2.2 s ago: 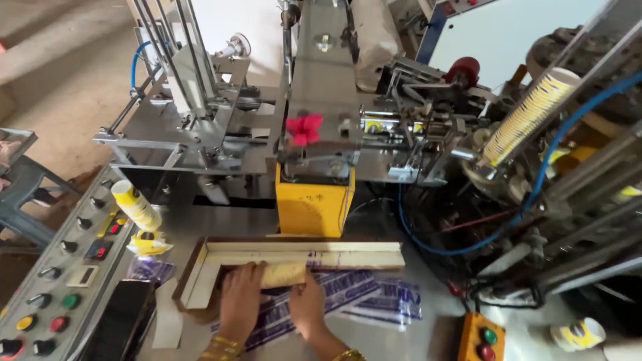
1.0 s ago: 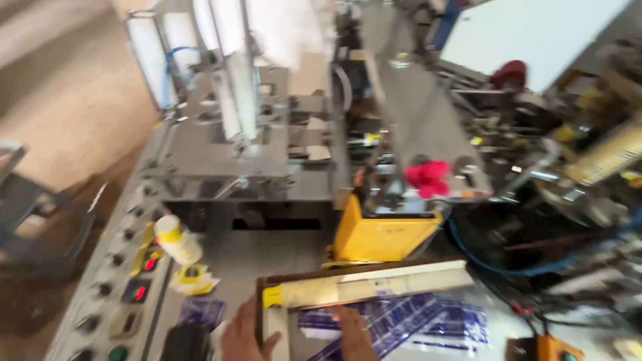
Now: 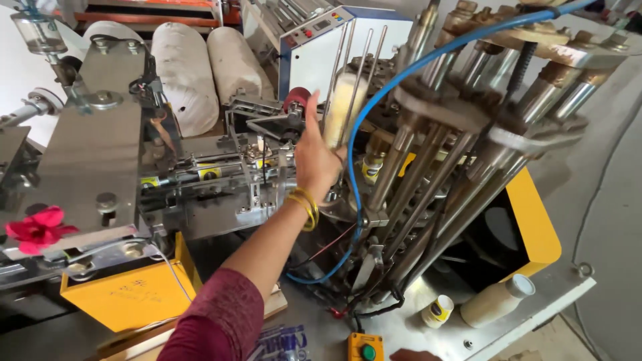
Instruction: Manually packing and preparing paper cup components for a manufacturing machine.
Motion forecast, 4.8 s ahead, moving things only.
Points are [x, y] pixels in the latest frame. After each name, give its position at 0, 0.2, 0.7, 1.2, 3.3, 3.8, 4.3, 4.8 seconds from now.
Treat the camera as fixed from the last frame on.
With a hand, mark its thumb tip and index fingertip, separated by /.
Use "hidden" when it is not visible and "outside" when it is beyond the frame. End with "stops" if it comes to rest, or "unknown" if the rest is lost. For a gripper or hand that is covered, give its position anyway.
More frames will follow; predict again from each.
long stack of yellow paper cups: outside outside outside outside outside outside outside [107, 350]
stack of yellow paper cups: [343, 110] [353, 35] [284, 175] [163, 340] hidden hidden hidden hidden
short stack of yellow paper cups: hidden hidden hidden [335, 162] [328, 100] [295, 274] outside outside
single yellow paper cup: hidden hidden hidden hidden hidden hidden [212, 347] [203, 310]
left hand: [347, 141]/[313, 89] [355, 62]/[330, 14] [252, 224]/[245, 169] [146, 356]/[159, 325] [326, 91]/[313, 62] [301, 302]/[303, 250] outside [189, 331]/[199, 309]
right hand: [409, 346]/[412, 332] [424, 270]/[430, 239] [333, 202]/[336, 191] [212, 323]/[219, 316] unknown

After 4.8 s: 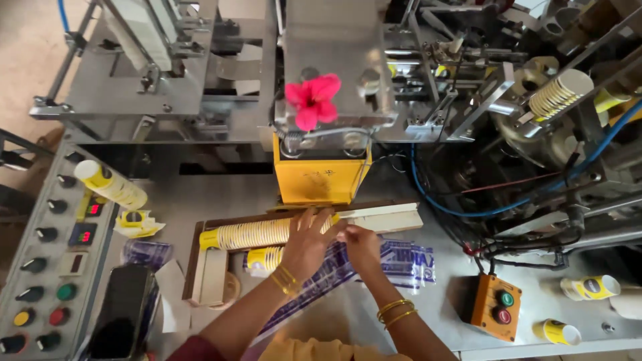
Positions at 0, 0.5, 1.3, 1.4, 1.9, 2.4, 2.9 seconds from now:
clear plastic sleeve with purple print: [323, 278] [325, 273] [310, 273] [311, 273] [300, 273] [298, 281] [297, 287]
left hand: [326, 237]/[338, 221] [312, 267]/[317, 245] [292, 288]/[291, 285] [302, 295]/[302, 292] [291, 305]/[290, 297] [272, 305]/[275, 305] [267, 313]/[252, 291]
right hand: [346, 230]/[348, 226] [355, 252]/[352, 246] [342, 292]/[346, 290] [345, 287]/[346, 286] [331, 290]/[325, 280] [328, 279]/[327, 275] [341, 253]/[339, 249]

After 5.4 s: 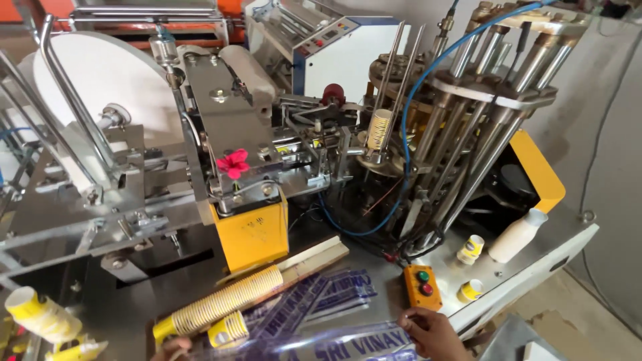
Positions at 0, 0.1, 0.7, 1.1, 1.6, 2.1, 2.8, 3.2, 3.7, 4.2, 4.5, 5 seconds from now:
long stack of yellow paper cups: [221, 302] [221, 302] [221, 302] [221, 302] [221, 302] [221, 302] [221, 302] [221, 302] [221, 302] [221, 302] [221, 302] [240, 277]
clear plastic sleeve with purple print: [306, 346] [308, 348] outside outside outside outside outside outside outside [281, 323] [301, 304] [302, 312]
right hand: [401, 320]/[399, 322] [402, 325]/[401, 322] outside outside/[369, 331] outside/[371, 348] outside/[362, 354] outside outside [370, 303]/[367, 307] [286, 294]/[281, 297] [317, 310]/[313, 295] [321, 271]/[317, 273]

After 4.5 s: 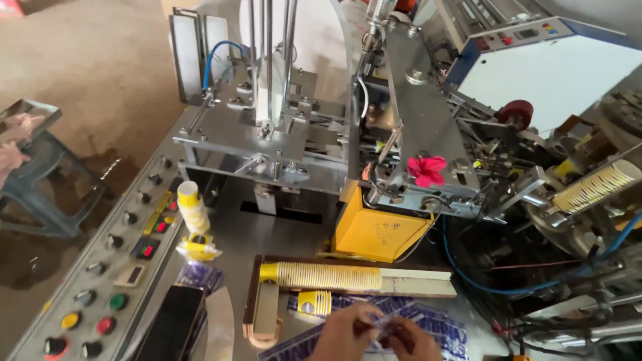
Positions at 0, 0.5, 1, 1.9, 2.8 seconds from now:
long stack of yellow paper cups: [321, 276] [333, 273] [321, 273] outside outside
clear plastic sleeve with purple print: [379, 329] [370, 328] [359, 329] [434, 323] [449, 307]
left hand: [374, 333]/[378, 317] [283, 283]/[295, 257] [274, 278]/[280, 260] [407, 282]/[414, 268] [430, 325]/[431, 309]
right hand: [390, 339]/[390, 321] [406, 299]/[401, 298] [374, 293]/[372, 293] [443, 308]/[457, 311] [482, 348]/[487, 354]

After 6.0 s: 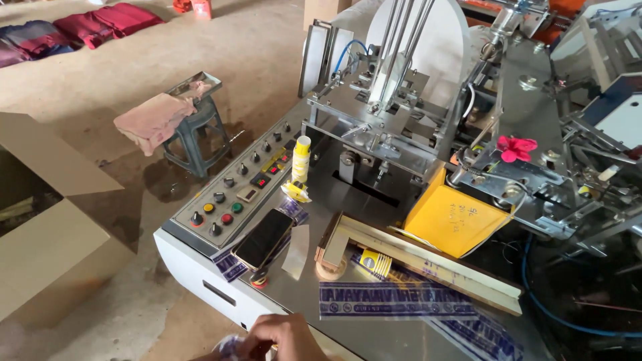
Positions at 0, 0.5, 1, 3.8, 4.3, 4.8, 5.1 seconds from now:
long stack of yellow paper cups: [229, 349] [261, 347] [253, 339] hidden hidden hidden hidden
clear plastic sleeve with purple print: [233, 347] [263, 342] [251, 339] hidden hidden hidden hidden
stack of yellow paper cups: hidden hidden hidden outside outside [439, 255] [408, 240]
right hand: [243, 359]/[246, 354] [268, 347]/[269, 330] outside/[280, 358] unknown

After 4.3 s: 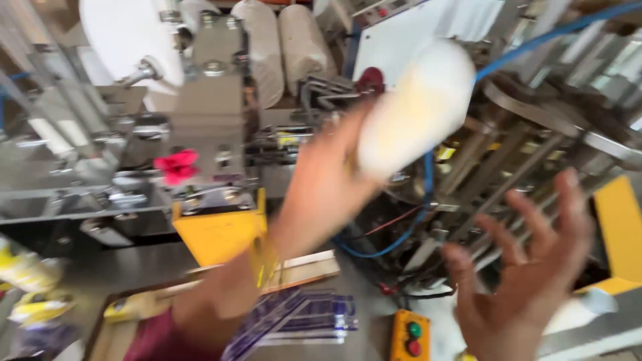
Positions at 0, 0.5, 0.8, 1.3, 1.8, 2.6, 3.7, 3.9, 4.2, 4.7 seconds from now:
stack of yellow paper cups: [413, 110] [229, 279] [200, 288] [174, 295] hidden hidden hidden hidden hidden hidden
left hand: [388, 174]/[375, 100] [210, 291]/[218, 268] [146, 296]/[128, 277] [149, 306]/[149, 286] outside outside outside outside outside outside
right hand: [448, 242]/[559, 192] [256, 284]/[267, 269] [237, 292]/[248, 271] [270, 317]/[277, 301] outside outside outside outside outside outside

